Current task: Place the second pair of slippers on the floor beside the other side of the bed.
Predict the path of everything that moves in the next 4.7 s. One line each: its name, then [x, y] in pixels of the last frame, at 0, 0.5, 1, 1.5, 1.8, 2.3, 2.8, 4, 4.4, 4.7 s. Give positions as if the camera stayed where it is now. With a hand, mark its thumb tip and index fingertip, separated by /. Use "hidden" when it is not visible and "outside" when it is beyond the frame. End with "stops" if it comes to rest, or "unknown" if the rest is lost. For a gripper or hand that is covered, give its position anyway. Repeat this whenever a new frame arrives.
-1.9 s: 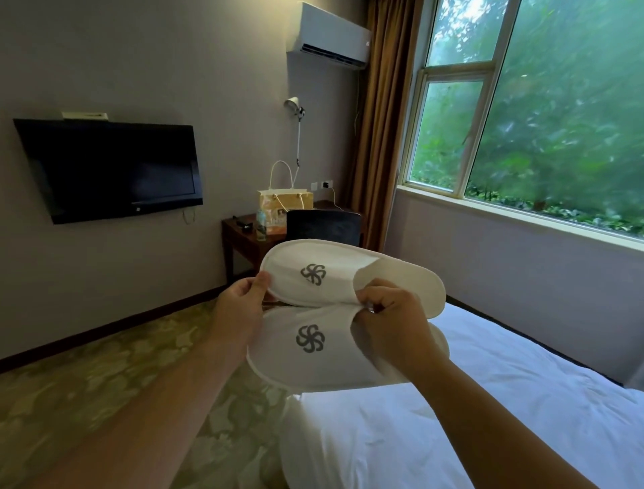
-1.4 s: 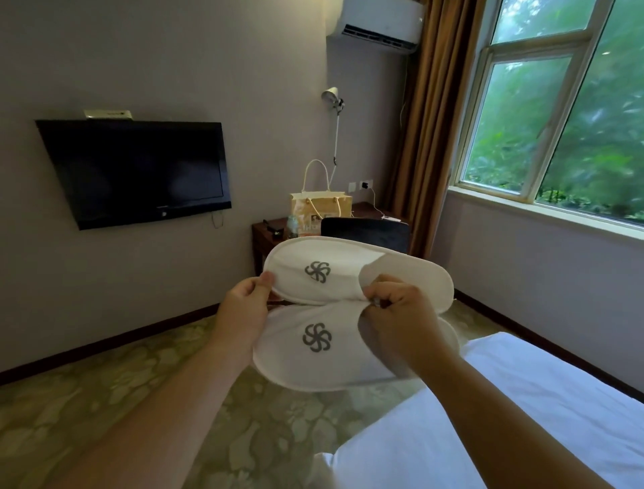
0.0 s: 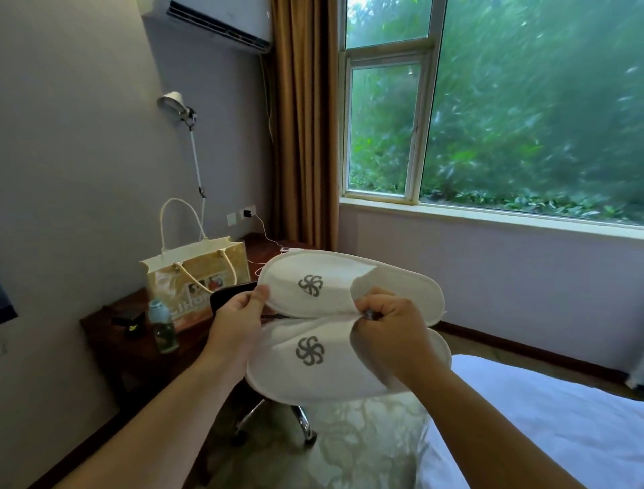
white slipper with flower logo: [350, 285] [385, 238] [414, 214] [450, 203] [466, 198] [488, 195] [535, 196] [621, 244] [628, 281] [640, 307]
white slipper with flower logo: [348, 358] [378, 284] [401, 246] [441, 229] [458, 222] [476, 213] [515, 206] [587, 245] [594, 279] [606, 304]
left hand: [262, 284]/[276, 296] [328, 236]/[337, 248] [371, 210]/[375, 220] [410, 201]/[413, 211] [428, 195]/[430, 205] [455, 193]/[457, 202] [508, 191]/[509, 199] [611, 236]/[607, 243] [620, 268]/[616, 273] [626, 291]/[628, 298]
right hand: [357, 320]/[346, 324] [385, 257]/[375, 257] [412, 228]/[407, 229] [451, 215]/[446, 213] [466, 210]/[461, 205] [484, 204]/[481, 200] [528, 204]/[523, 197] [602, 241]/[602, 238] [611, 280]/[610, 276] [623, 307]/[625, 299]

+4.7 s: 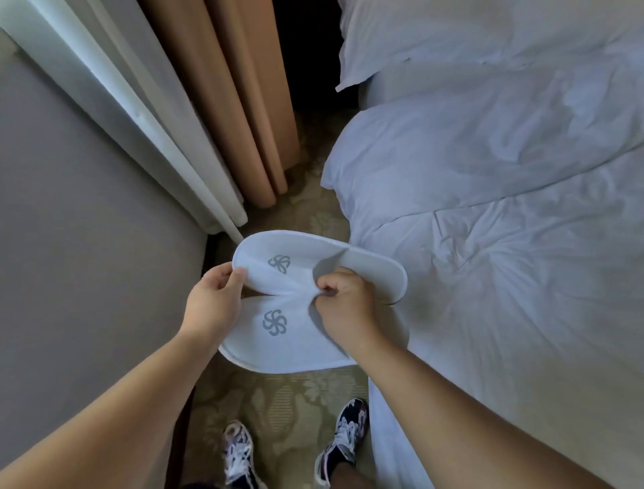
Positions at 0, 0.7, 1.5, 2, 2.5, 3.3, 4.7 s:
white slipper with flower logo: [318, 265] [301, 280] [326, 300] [329, 304] [331, 305] [335, 289] [338, 289]
white slipper with flower logo: [312, 332] [296, 314] [321, 323] [325, 328] stops
left hand: [237, 265]/[246, 263] [251, 269]/[263, 280] [296, 291]/[303, 303] [303, 292]/[302, 300] [306, 284]/[304, 294] [312, 275]/[308, 282] [311, 270]/[308, 277]
right hand: [324, 300]/[315, 296] [302, 297]/[296, 291] [328, 312]/[322, 312] [331, 315]/[329, 311] [351, 286]/[363, 295] [357, 269]/[369, 281] [360, 265]/[370, 273]

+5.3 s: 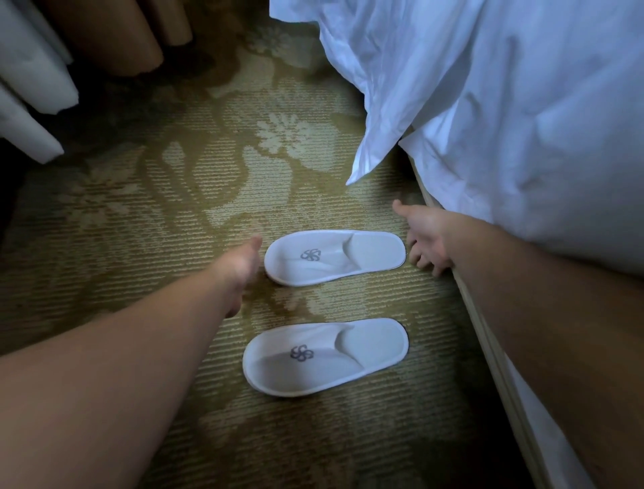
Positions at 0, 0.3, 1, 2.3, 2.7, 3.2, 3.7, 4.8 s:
white slipper with flower logo: [326, 354] [326, 354] [327, 353] [346, 320] [345, 318] [345, 314] [346, 311] [344, 307]
left hand: [260, 233]/[253, 261] [260, 280]/[238, 309] [269, 290]/[248, 326] [271, 254]/[277, 276] [270, 255]/[276, 279] [270, 257]/[273, 280] [272, 261]/[278, 287] [269, 263]/[272, 289]
right hand: [391, 201]/[411, 243] [395, 251]/[417, 289] [389, 275]/[407, 306] [407, 262]/[424, 292] [408, 254]/[424, 287] [413, 249]/[416, 276] [411, 245]/[409, 276] [407, 238]/[406, 264]

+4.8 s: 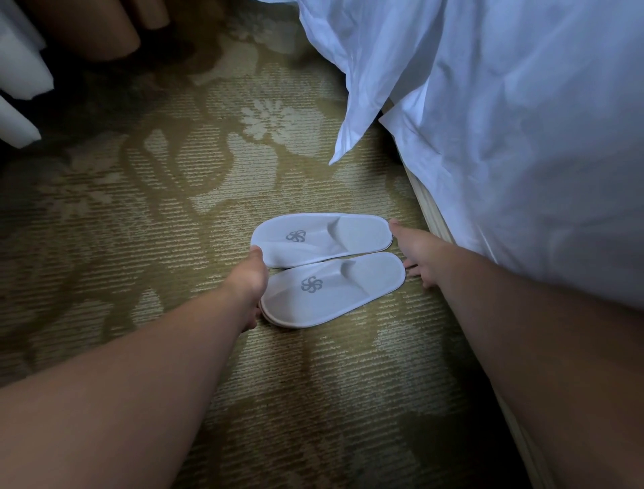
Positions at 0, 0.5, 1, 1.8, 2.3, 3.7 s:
left hand: [255, 245]/[260, 273] [258, 240]/[251, 278] [261, 239]/[254, 278] [261, 222]/[245, 263] [251, 192]/[243, 226] [249, 198]/[242, 234]
right hand: [391, 217]/[392, 243] [382, 211]/[401, 238] [382, 212]/[399, 235] [380, 208]/[401, 234] [375, 175]/[396, 207] [372, 175]/[394, 203]

